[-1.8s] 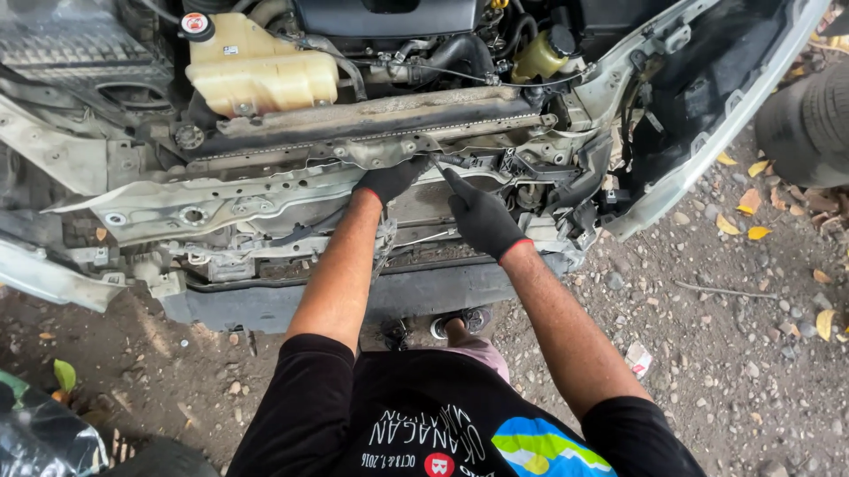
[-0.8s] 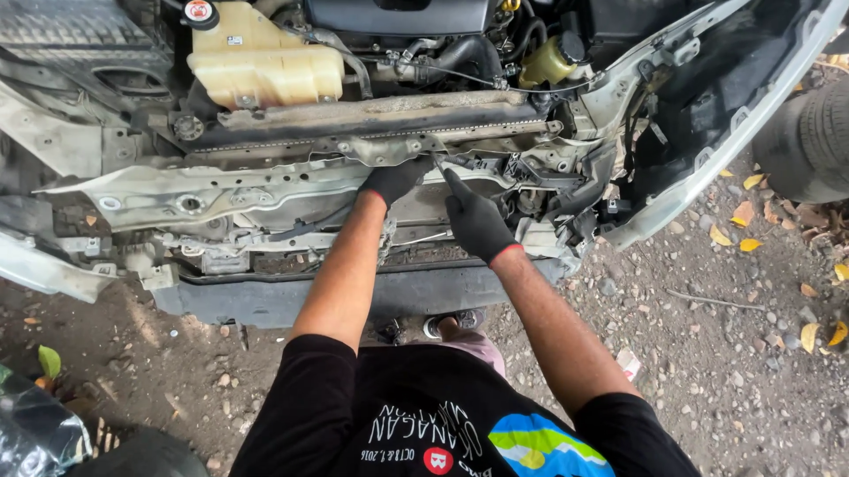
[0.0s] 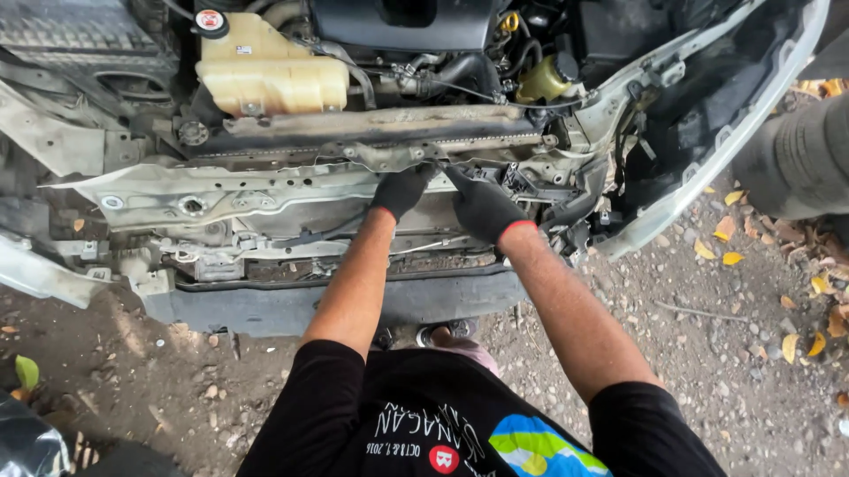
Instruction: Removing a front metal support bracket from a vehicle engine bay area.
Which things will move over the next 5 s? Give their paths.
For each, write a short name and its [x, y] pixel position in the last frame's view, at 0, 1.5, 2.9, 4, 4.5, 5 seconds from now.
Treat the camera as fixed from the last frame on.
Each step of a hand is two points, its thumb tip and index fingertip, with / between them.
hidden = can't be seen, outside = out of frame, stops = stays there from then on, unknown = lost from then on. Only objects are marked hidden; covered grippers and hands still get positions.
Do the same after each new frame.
long pale grey metal support bracket: [312, 182] [328, 176] [340, 187] [337, 191] [351, 192] [373, 228]
metal clip removal pry tool: [444, 168] [439, 178] [438, 177] [453, 221] [498, 223] [514, 260]
left hand: [436, 169]/[430, 163] [442, 165]/[423, 164] [423, 224]/[411, 224] [387, 159]/[395, 159] [373, 186]/[382, 181] [401, 250]/[410, 237]
right hand: [458, 196]/[445, 165] [442, 213]/[446, 180] [437, 194]/[431, 180] [449, 215]/[440, 223] [493, 216]/[482, 215] [546, 209]/[531, 213]

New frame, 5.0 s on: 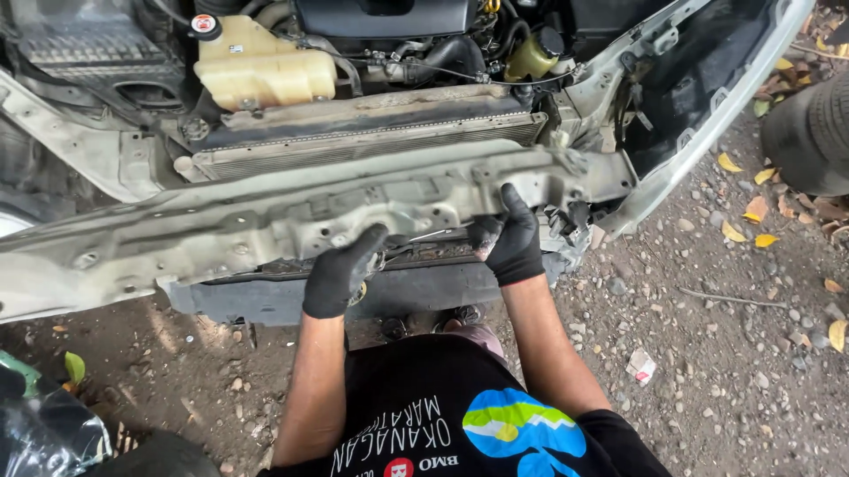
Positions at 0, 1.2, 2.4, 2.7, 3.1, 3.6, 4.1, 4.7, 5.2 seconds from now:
long pale grey metal support bracket: [345, 212] [581, 418] [499, 418] [540, 417] [572, 413] [594, 402] [625, 331] [536, 397] [491, 424]
metal clip removal pry tool: [488, 242] outside [632, 438] [661, 457] [687, 476] outside [638, 439] [545, 436] outside
left hand: [374, 234]/[385, 222] [542, 448]/[548, 436] [528, 464]/[524, 440] [532, 456]/[538, 434] [553, 455]/[547, 427] [535, 435]/[540, 425] [532, 437]/[533, 422] [562, 460]/[548, 434] outside
right hand: [518, 191]/[503, 195] [704, 469]/[681, 446] [648, 409]/[652, 418] [680, 422]/[642, 369] [727, 428]/[678, 380] [722, 429]/[688, 396] [625, 404]/[619, 394] [553, 452]/[551, 440] outside

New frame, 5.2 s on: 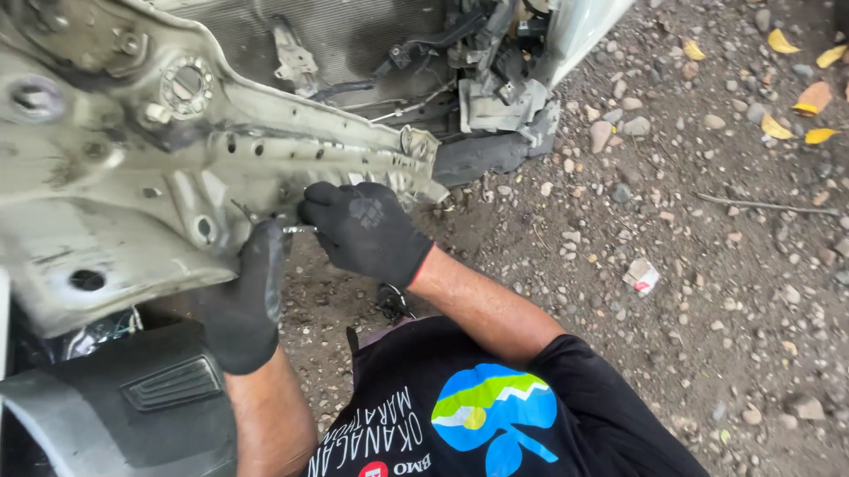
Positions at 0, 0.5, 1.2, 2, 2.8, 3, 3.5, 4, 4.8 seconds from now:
long pale grey metal support bracket: [252, 152] [225, 161] [267, 214] [274, 208] [362, 188] [542, 137] [666, 171] [686, 181] [355, 187]
metal clip removal pry tool: [300, 229] [389, 220] [395, 144] [388, 141] [433, 79] hidden hidden hidden [435, 56]
left hand: [269, 236]/[213, 209] [233, 243]/[182, 216] [291, 283]/[271, 262] [305, 280]/[283, 260] [413, 240]/[382, 204] [550, 282]/[464, 173] [668, 312]/[668, 140] [631, 189]/[654, 117] [317, 128]/[338, 97]
right hand: [320, 234]/[308, 219] [377, 202]/[366, 194] [377, 171]/[377, 173] [377, 163]/[383, 172] [393, 164]/[388, 125] [513, 172]/[512, 134] [645, 218]/[637, 165] [791, 177]/[701, 87] [388, 133]/[376, 120]

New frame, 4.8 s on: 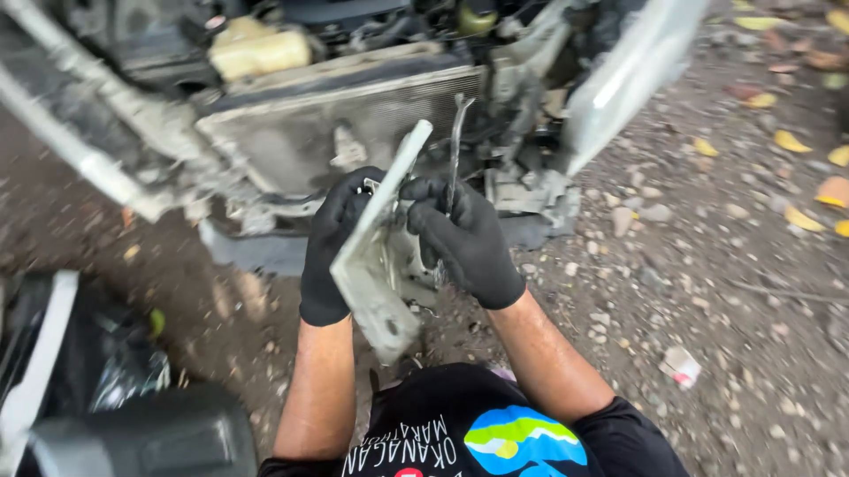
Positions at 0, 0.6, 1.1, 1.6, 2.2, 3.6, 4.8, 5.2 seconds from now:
long pale grey metal support bracket: [391, 245] [311, 279] [337, 234] [330, 217] [332, 216] [322, 210] [312, 256] [326, 268]
metal clip removal pry tool: [454, 159] [343, 205] [378, 184] [332, 249] [320, 235] [314, 227] [322, 212] [330, 213]
left hand: [369, 203]/[385, 183] [258, 247]/[279, 223] [324, 194]/[340, 173] [257, 210]/[280, 193] [262, 212]/[283, 194] [260, 202]/[285, 174] [220, 244]/[255, 218] [225, 290]/[249, 257]
right hand: [418, 208]/[410, 199] [322, 249]/[318, 250] [355, 210]/[359, 203] [349, 265]/[325, 228] [347, 266]/[322, 224] [342, 263]/[316, 220] [338, 220]/[312, 195] [345, 214]/[323, 204]

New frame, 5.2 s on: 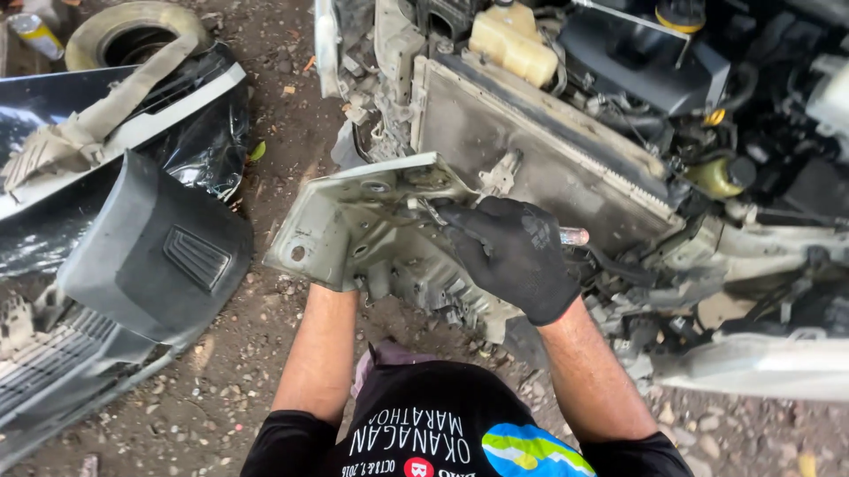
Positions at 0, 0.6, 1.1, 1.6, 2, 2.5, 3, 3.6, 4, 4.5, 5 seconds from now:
long pale grey metal support bracket: [398, 238] [413, 243] [428, 234] [432, 225] [429, 213] [425, 196] [416, 170] [417, 169] [412, 170] [426, 179] [421, 201]
metal clip removal pry tool: [440, 219] [440, 214] [441, 209] [442, 207] [445, 197] [433, 192] [420, 182] [416, 178] [421, 182] [440, 181] [434, 179]
left hand: [316, 186]/[355, 177] [339, 193]/[362, 181] [374, 192]/[391, 187] [375, 167]/[413, 153] [400, 159]/[439, 140] [423, 155]/[451, 140] [415, 142]/[436, 134] [418, 140]/[438, 136] [413, 143]/[440, 136] [423, 128]/[452, 128] [414, 146]/[443, 143]
right hand: [451, 232]/[442, 207] [456, 230]/[444, 206] [449, 228]/[443, 203] [452, 225]/[448, 202] [449, 220]/[450, 211] [430, 216]/[441, 175] [407, 207]/[431, 178] [402, 204]/[430, 172] [403, 206]/[431, 177] [431, 209]/[449, 176] [433, 201]/[443, 168]

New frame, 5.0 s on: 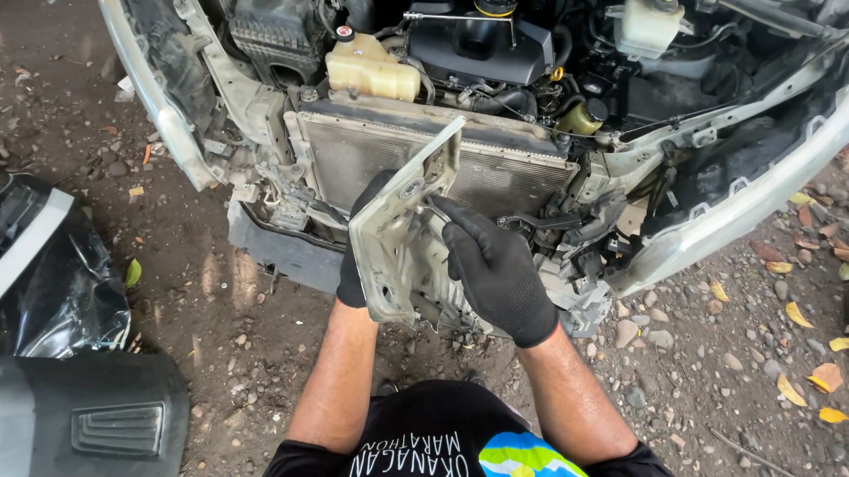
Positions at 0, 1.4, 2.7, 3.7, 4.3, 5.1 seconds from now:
long pale grey metal support bracket: [418, 238] [354, 271] [366, 282] [369, 240] [365, 221] [348, 206]
metal clip removal pry tool: [439, 212] [398, 220] [389, 235] [381, 230] [379, 220] [362, 208]
left hand: [391, 192]/[413, 179] [306, 241]/[310, 224] [292, 273]/[302, 252] [311, 220]/[320, 189] [319, 204]/[342, 173] [333, 196]/[335, 169]
right hand: [450, 231]/[439, 199] [410, 229]/[396, 208] [406, 245]/[386, 229] [394, 242]/[381, 223] [383, 240]/[374, 215] [363, 227]/[363, 219]

